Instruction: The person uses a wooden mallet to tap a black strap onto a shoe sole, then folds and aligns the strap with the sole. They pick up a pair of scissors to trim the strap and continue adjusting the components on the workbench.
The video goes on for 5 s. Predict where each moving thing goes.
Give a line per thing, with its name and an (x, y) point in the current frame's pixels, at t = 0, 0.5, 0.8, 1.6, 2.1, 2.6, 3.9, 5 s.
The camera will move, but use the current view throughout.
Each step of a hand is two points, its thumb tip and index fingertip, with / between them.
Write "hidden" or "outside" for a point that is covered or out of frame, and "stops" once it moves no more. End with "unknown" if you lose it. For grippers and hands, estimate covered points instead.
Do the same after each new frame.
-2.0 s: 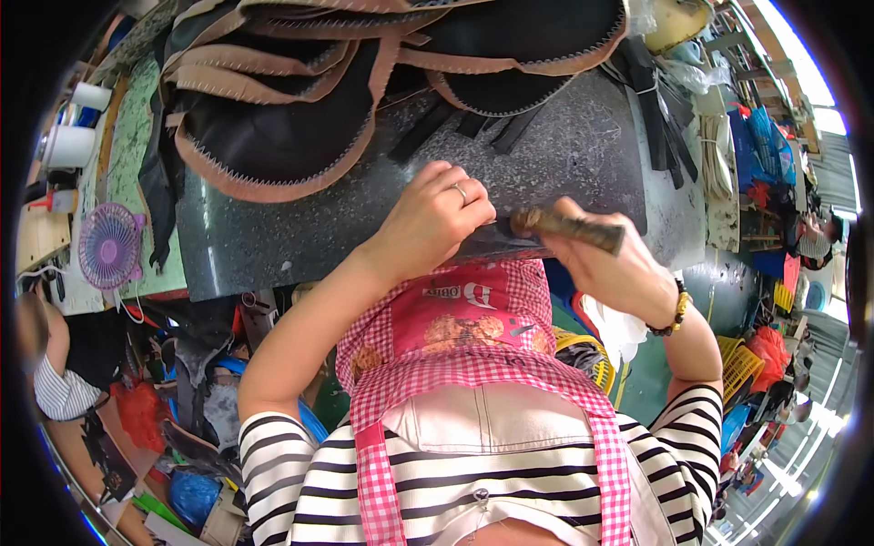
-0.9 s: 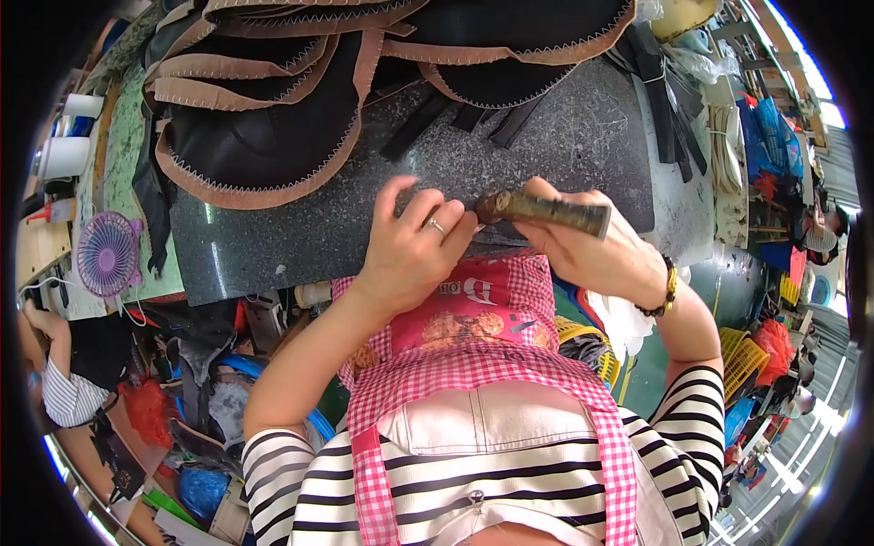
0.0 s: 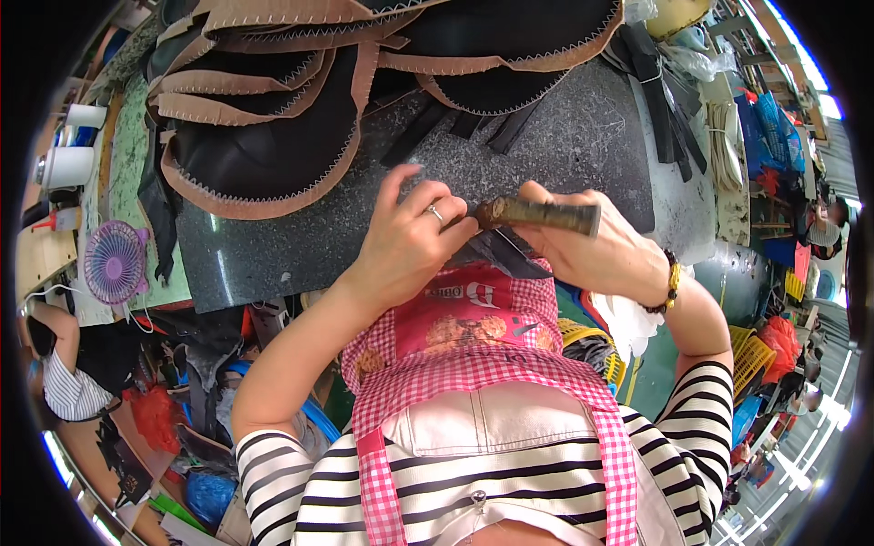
hammer with wooden handle: (538, 216) (544, 203) (538, 210) (532, 222) (531, 220) (531, 225) (533, 225) (565, 187)
black leather strap: (483, 243) (487, 247) (481, 247) (484, 253) (484, 254) (479, 255) (486, 252) (511, 202)
left hand: (457, 236)/(469, 225) (460, 245)/(466, 230) (452, 247)/(464, 228) (459, 252)/(465, 230) (464, 251)/(463, 234) (463, 247)/(471, 227) (479, 242)/(474, 222) (498, 192)/(513, 174)
right hand: (524, 235)/(519, 216) (525, 226)/(520, 212) (525, 233)/(511, 216) (521, 238)/(511, 222) (519, 238)/(515, 218) (526, 232)/(519, 215) (530, 233)/(524, 214) (565, 219)/(540, 191)

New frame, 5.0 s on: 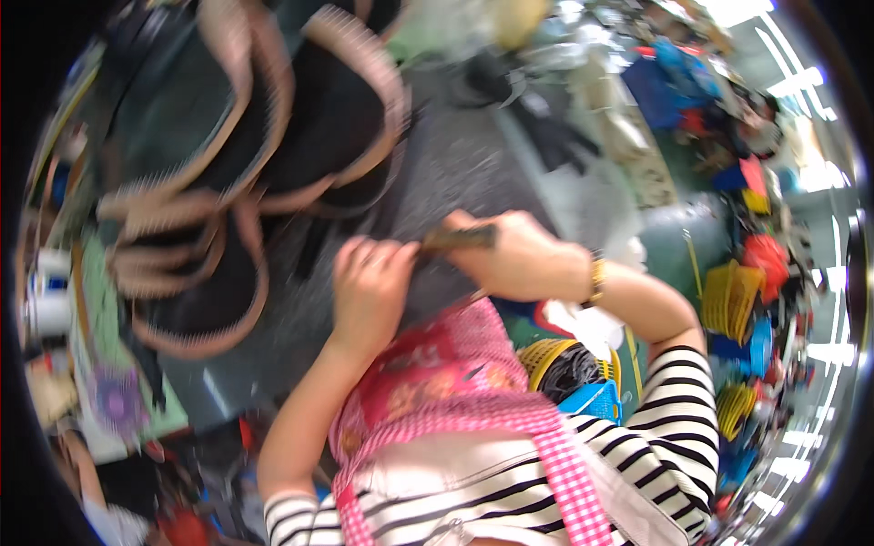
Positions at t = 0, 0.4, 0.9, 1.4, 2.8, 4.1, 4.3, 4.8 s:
hammer with wooden handle: (460, 239) (444, 258) (438, 251) (426, 254) (463, 272) (416, 307) (424, 291) (428, 297)
black leather strap: (418, 270) (411, 285) (408, 279) (402, 295) (424, 265) (428, 262) (425, 265) (421, 264)
left hand: (405, 265)/(411, 246) (399, 286)/(403, 267) (393, 296)/(396, 281) (385, 313)/(386, 303) (401, 307)/(403, 285) (383, 316)/(381, 304) (377, 318)/(373, 306) (380, 327)/(380, 316)
right hand: (470, 268)/(439, 251) (450, 272)/(425, 254) (443, 266)/(418, 246) (442, 284)/(418, 262) (457, 282)/(437, 264) (426, 316)/(417, 291) (424, 308)/(425, 287) (422, 317)/(423, 301)

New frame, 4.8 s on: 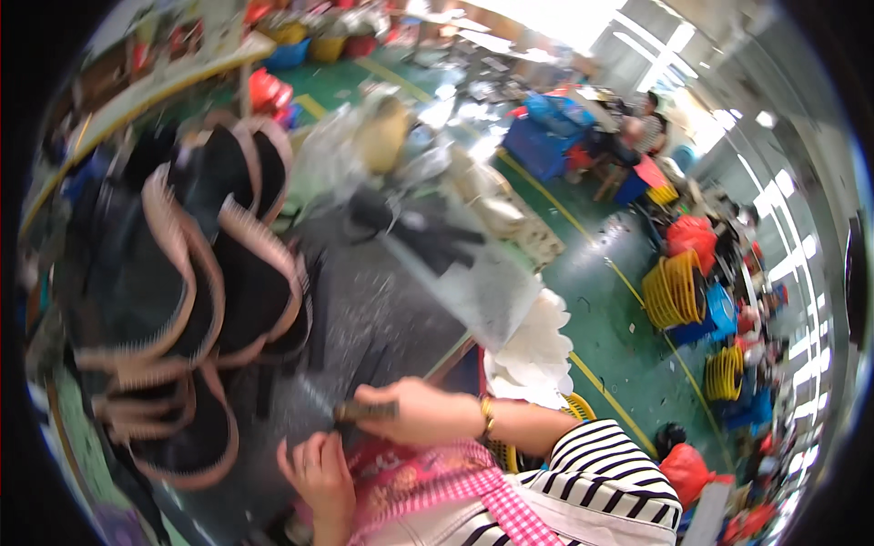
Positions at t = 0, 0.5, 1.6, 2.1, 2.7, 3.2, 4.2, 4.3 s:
hammer with wooden handle: (369, 411) (383, 399) (374, 406) (493, 298) (488, 305) (493, 304) (410, 388) (410, 387)
black leather strap: (358, 386) (361, 395) (362, 400) (328, 304) hidden hidden (339, 325) (339, 325)
black leather strap: hidden hidden hidden hidden (444, 233) (459, 252) (370, 403) (372, 402)
left hand: (339, 445)/(336, 436) (350, 447)/(343, 433) (364, 446)/(356, 444) (330, 375)/(335, 347) (427, 244)/(429, 219) (420, 282)/(430, 252) (358, 393)/(355, 375) (357, 392)/(355, 375)
right hand: (369, 428)/(366, 415) (372, 419)/(365, 407) (368, 425)/(347, 413) (473, 278)/(470, 280) (475, 286)/(472, 296) (480, 283)/(482, 296) (408, 400)/(406, 386) (408, 400)/(406, 387)

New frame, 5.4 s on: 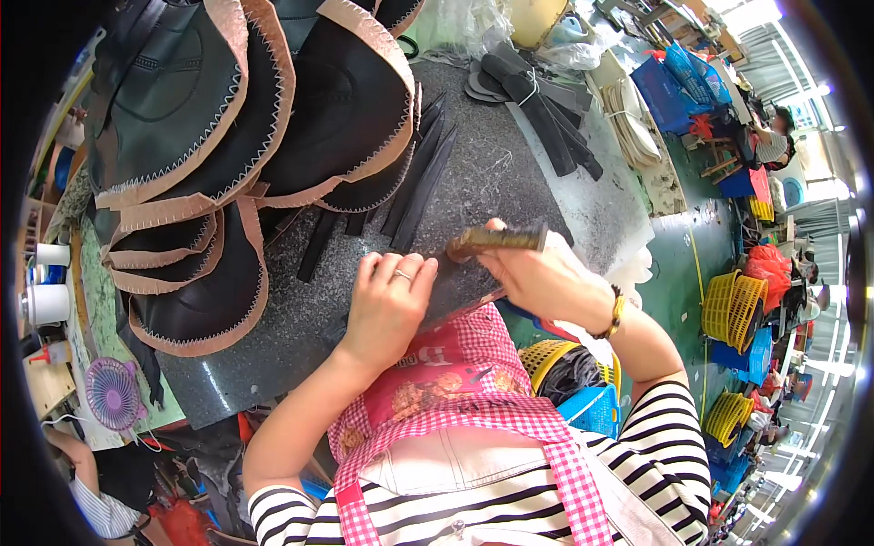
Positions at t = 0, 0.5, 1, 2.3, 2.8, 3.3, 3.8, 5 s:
hammer with wooden handle: (498, 240) (483, 270) (475, 259) (494, 262) (497, 256) (494, 255) (483, 247) (440, 321)
black leather strap: (434, 280) (430, 294) (418, 293) (425, 287) (425, 287) (425, 284) (431, 282) (418, 290)
left hand: (426, 287)/(431, 260) (412, 299)/(421, 272) (399, 316)/(405, 290) (364, 375)/(359, 360) (369, 395)/(365, 387) (411, 309)/(406, 285) (409, 322)/(411, 289) (385, 338)/(382, 327)
right hand: (493, 264)/(481, 249) (478, 278)/(461, 263) (462, 284)/(438, 264) (477, 278)/(473, 265) (480, 275)/(476, 261) (478, 275)/(474, 258) (468, 278)/(455, 266) (443, 326)/(405, 308)

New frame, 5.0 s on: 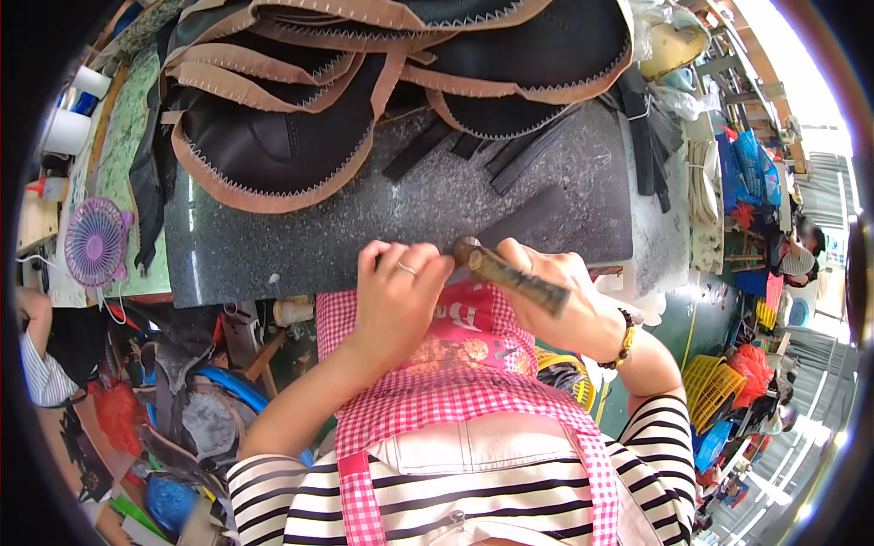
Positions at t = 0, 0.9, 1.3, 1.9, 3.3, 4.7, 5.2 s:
hammer with wooden handle: (512, 274) (547, 259) (546, 252) (545, 241) (531, 245) stops
black leather strap: (494, 238) (484, 264) (484, 264) (483, 262) (480, 269) (468, 271) (472, 273)
left hand: (440, 273)/(445, 260) (462, 257)/(468, 242) (461, 256)/(470, 244) (454, 265)/(471, 246) (460, 260)/(465, 243) (448, 266)/(458, 244) (457, 267)/(461, 253)
right hand: (510, 281)/(483, 248) (534, 273)/(526, 256) (533, 267)/(520, 249) (524, 265)/(517, 247) (522, 263)/(517, 246) (519, 259)/(518, 238) (519, 262)/(523, 243)

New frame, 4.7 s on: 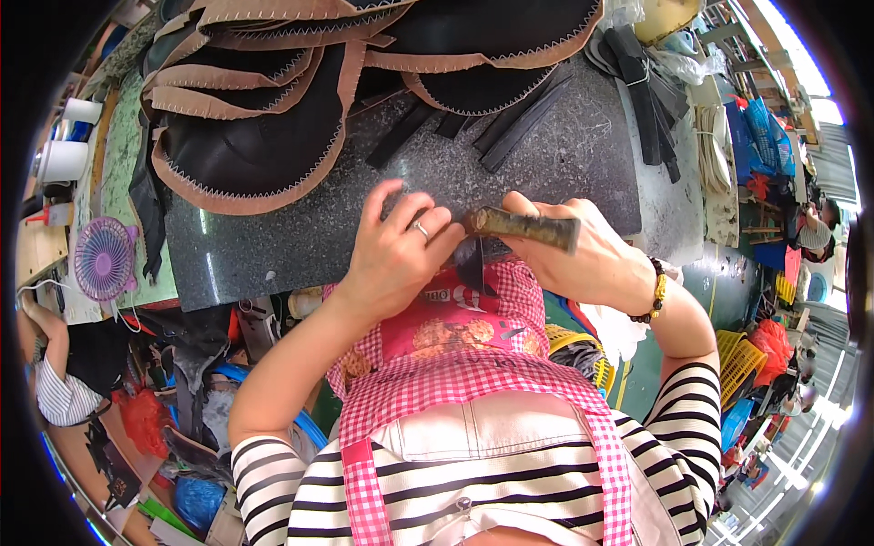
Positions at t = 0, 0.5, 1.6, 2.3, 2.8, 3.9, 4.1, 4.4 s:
hammer with wooden handle: (522, 227) (525, 227) (521, 221) (576, 197) (586, 178) (551, 198) (529, 219) (530, 209)
black leather strap: (464, 254) (468, 256) (471, 259) (455, 243) (476, 216) (477, 228) (470, 237) (474, 237)
left hand: (444, 250)/(452, 228) (454, 250)/(455, 237) (459, 257)/(462, 238) (498, 201)/(505, 182) (489, 211)/(500, 199) (459, 246)/(465, 231) (450, 252)/(454, 239) (459, 240)/(462, 232)
right hand: (515, 239)/(512, 218) (516, 242)/(518, 223) (515, 244)/(512, 220) (564, 211)/(567, 199) (571, 198)/(563, 188) (532, 227)/(521, 207) (521, 237)/(517, 218) (527, 229)/(512, 205)

